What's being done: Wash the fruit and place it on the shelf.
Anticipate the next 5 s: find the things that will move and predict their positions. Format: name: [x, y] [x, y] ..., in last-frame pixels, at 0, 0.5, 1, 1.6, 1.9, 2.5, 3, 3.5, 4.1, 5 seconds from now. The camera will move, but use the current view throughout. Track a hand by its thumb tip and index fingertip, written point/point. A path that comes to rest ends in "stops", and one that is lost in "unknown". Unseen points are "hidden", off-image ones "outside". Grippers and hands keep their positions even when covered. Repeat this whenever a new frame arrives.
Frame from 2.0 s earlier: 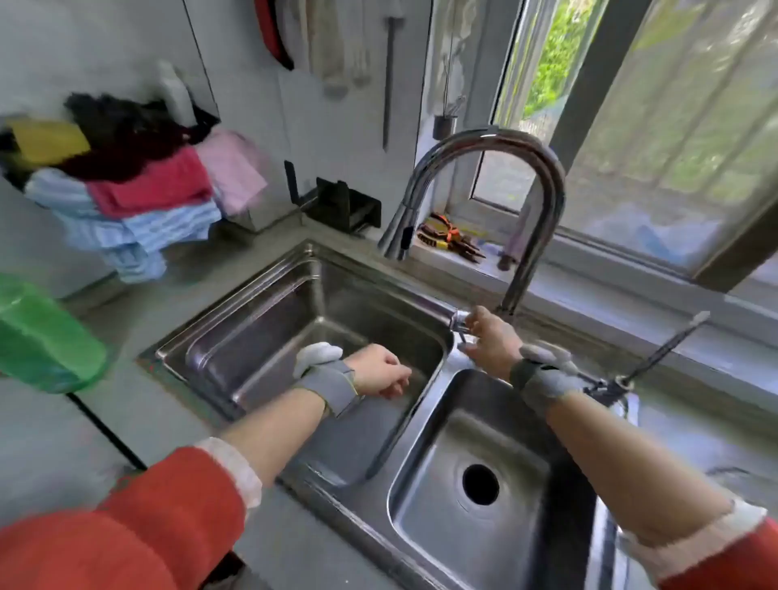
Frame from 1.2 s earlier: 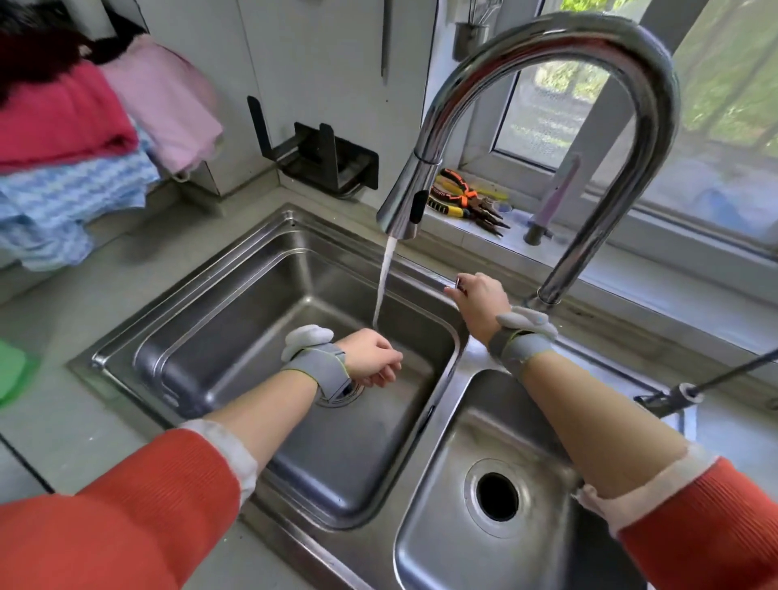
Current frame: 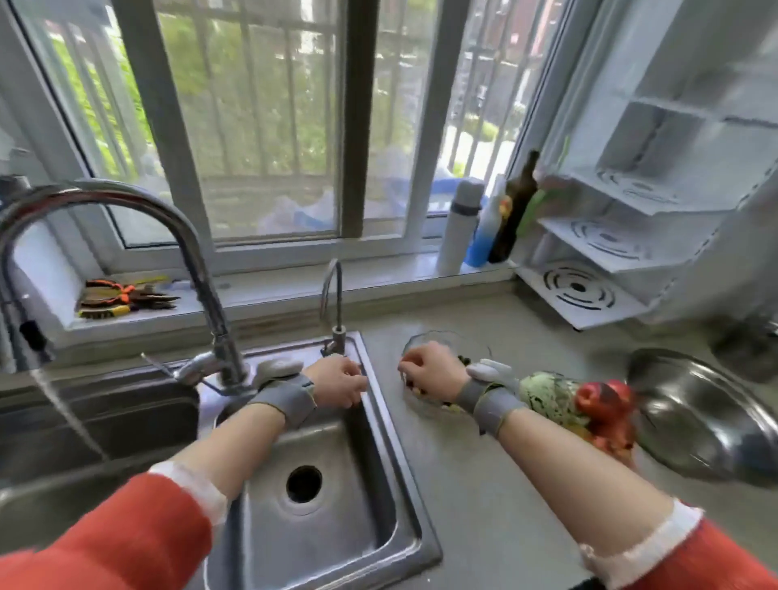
speckled pale green melon: [551, 398] [551, 398] [552, 404] [549, 377] [539, 374] [257, 440] [79, 481] [101, 450] [91, 455] [87, 446]
left hand: [364, 382]/[364, 394] [531, 398]/[516, 385] [534, 393]/[516, 389] [546, 351]/[549, 369] [541, 351]/[545, 362] [223, 417]/[271, 413] [46, 459]/[101, 464] [73, 432]/[95, 439] [71, 434]/[89, 432] [57, 427]/[95, 438]
right hand: [404, 364]/[405, 375] [579, 393]/[587, 368] [558, 431]/[544, 379] [548, 401]/[542, 345] [539, 398]/[533, 328] [264, 480]/[259, 404] [48, 510]/[90, 468] [69, 442]/[113, 434] [87, 425]/[101, 439] [53, 440]/[85, 421]

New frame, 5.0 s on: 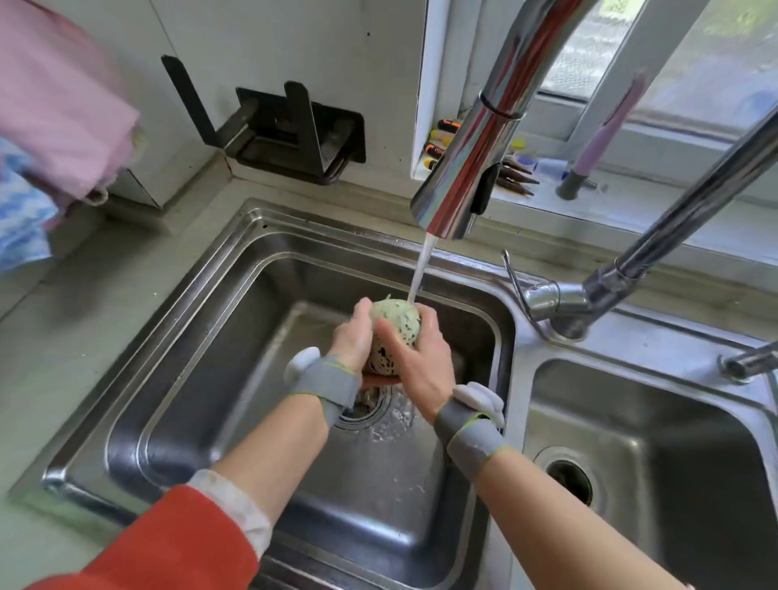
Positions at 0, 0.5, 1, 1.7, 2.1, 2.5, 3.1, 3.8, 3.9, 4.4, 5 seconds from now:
speckled pale green melon: [393, 335] [391, 337] [381, 348] [396, 337] [383, 338] [404, 330] [385, 330] [494, 356] [541, 356] outside hidden
left hand: [370, 296]/[391, 321] [374, 290]/[387, 312] [389, 292]/[396, 326] [395, 299]/[400, 311] [403, 288]/[412, 327] [416, 293]/[405, 295] [394, 306]/[397, 313] [402, 350]/[396, 353] [414, 361]/[403, 360] [615, 568]/[565, 524] unknown
right hand: [377, 320]/[399, 305] [396, 303]/[397, 303] [387, 313]/[389, 319] [395, 302]/[392, 319] [399, 296]/[396, 312] [422, 292]/[412, 311] [391, 288]/[399, 305] [457, 382]/[515, 324] [486, 380]/[554, 327] outside unknown

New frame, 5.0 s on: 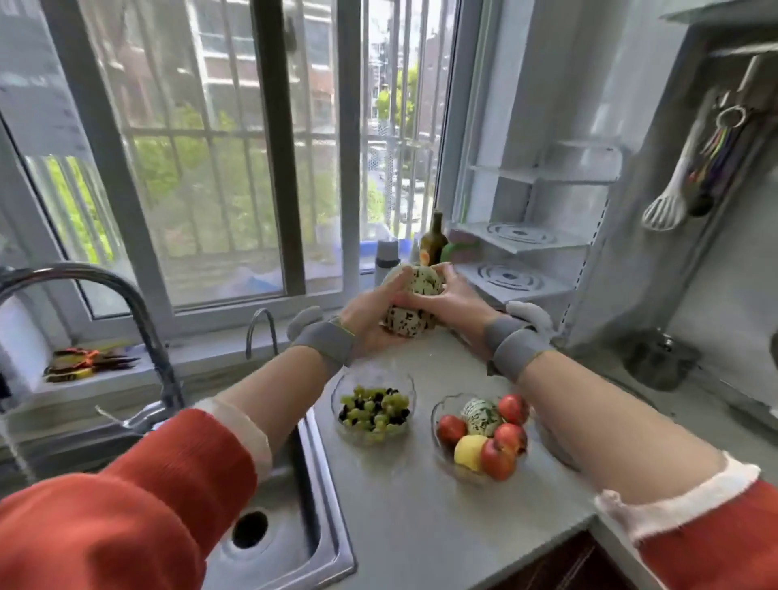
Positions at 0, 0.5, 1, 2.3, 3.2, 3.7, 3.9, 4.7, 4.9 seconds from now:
speckled pale green melon: [411, 299] [525, 192] [560, 131] [573, 131] hidden hidden hidden hidden hidden
red-orange apple: [497, 459] hidden hidden hidden [506, 452] [432, 403] [354, 424] outside outside
round red fruit: [512, 409] [512, 409] [512, 409] [512, 409] [510, 407] [460, 366] [391, 390] [40, 547] [50, 512]
left hand: [414, 272]/[414, 298] [543, 153]/[514, 196] [545, 152]/[529, 159] [513, 183]/[504, 190] [525, 466]/[503, 433] [451, 388]/[432, 391] [375, 400]/[366, 407] outside outside
right hand: [388, 298]/[417, 276] [510, 200]/[529, 165] [547, 138]/[565, 111] [549, 151]/[547, 142] [509, 406]/[509, 384] [464, 374]/[465, 354] [398, 401]/[396, 379] outside/[13, 552] outside/[29, 511]

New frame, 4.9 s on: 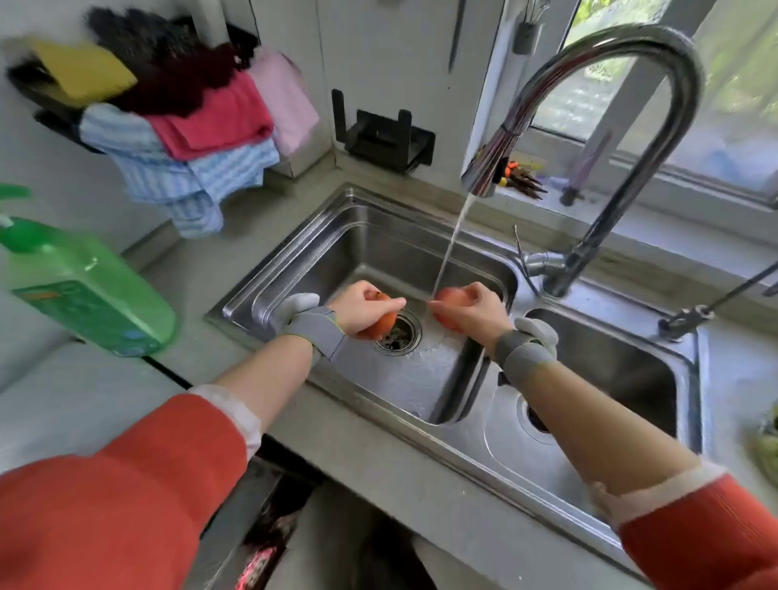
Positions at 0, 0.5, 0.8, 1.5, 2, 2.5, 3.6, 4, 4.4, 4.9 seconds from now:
red-orange apple: [376, 316] [408, 302] [412, 299] [409, 287] [420, 293] [422, 297] [413, 301] stops
round red fruit: [452, 305] [446, 285] [443, 272] [430, 275] [436, 254] [441, 258] [431, 257] [433, 262] stops
left hand: [415, 299]/[388, 302] [432, 281]/[417, 290] [432, 281]/[420, 292] [421, 261]/[423, 280] [433, 245]/[453, 267] [438, 245]/[450, 273] [432, 248]/[449, 274] [430, 252]/[435, 272] [436, 255]/[428, 271] [433, 259]/[441, 277]
right hand: [426, 305]/[451, 300] [432, 278]/[448, 286] [432, 266]/[446, 272] [436, 261]/[433, 273] [430, 250]/[432, 256] [436, 255]/[435, 256] [430, 251]/[430, 254] [442, 251]/[437, 263] [442, 257]/[429, 263] [444, 260]/[431, 260]

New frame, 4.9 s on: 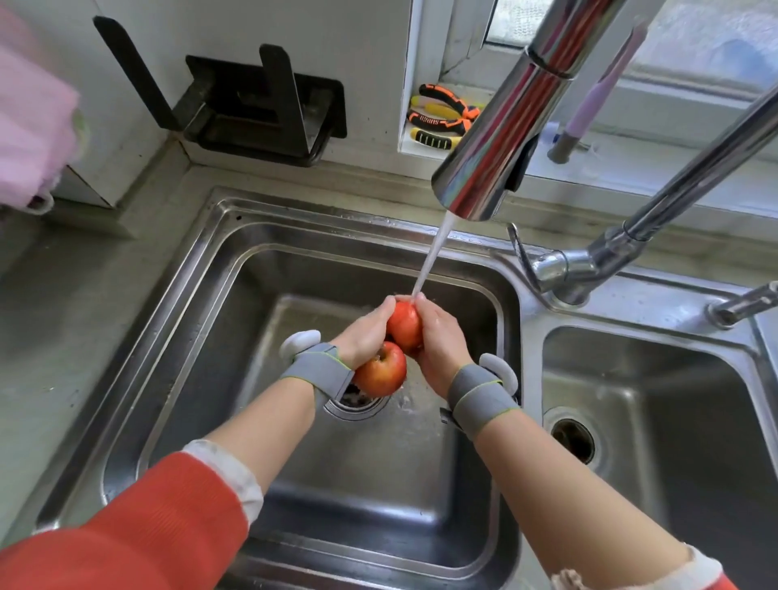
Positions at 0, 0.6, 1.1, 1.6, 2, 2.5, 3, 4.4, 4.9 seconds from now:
red-orange apple: [381, 370] [375, 360] [379, 340] [398, 309] [411, 312] [406, 305] [407, 305] [403, 302] [375, 304]
round red fruit: [406, 325] [401, 318] [410, 303] [436, 348] [423, 361] [415, 369] [400, 372] [434, 350] [423, 305]
left hand: [393, 295]/[408, 313] [382, 291]/[390, 327] [374, 290]/[403, 316] [399, 280]/[407, 288] [410, 279]/[412, 289] [414, 284]/[412, 287] [391, 277]/[407, 299] [417, 274]/[406, 295] [395, 309]/[380, 297]
right hand: [410, 294]/[389, 297] [398, 306]/[392, 301] [401, 286]/[403, 291] [416, 295]/[418, 319] [414, 274]/[401, 304] [414, 283]/[394, 306] [395, 288]/[408, 294] [437, 274]/[414, 305] [405, 297]/[412, 286]

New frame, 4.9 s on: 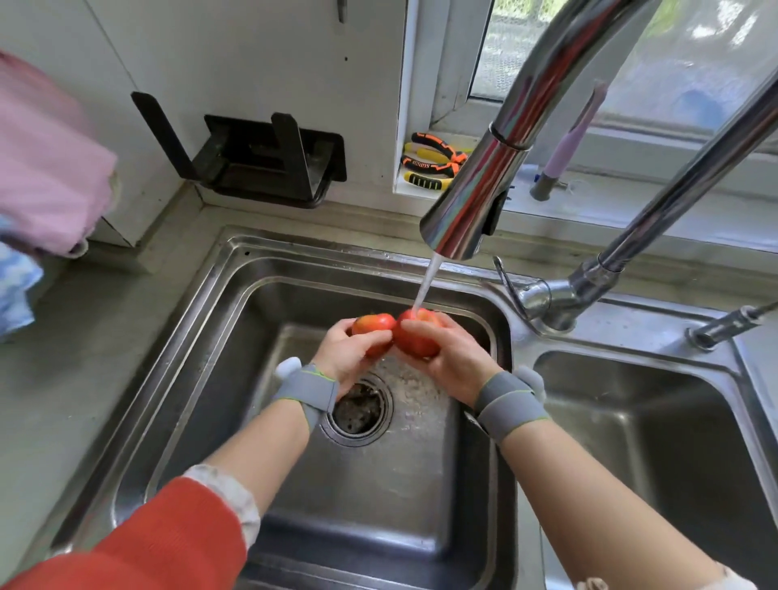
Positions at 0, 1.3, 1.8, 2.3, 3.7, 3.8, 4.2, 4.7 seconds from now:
red-orange apple: [373, 332] [621, 379] [702, 559] hidden hidden hidden hidden hidden
round red fruit: [418, 332] outside outside hidden hidden hidden hidden hidden
left hand: [392, 337]/[378, 325] [634, 457]/[694, 287] outside/[732, 497] unknown
right hand: [401, 325]/[408, 314] outside outside unknown

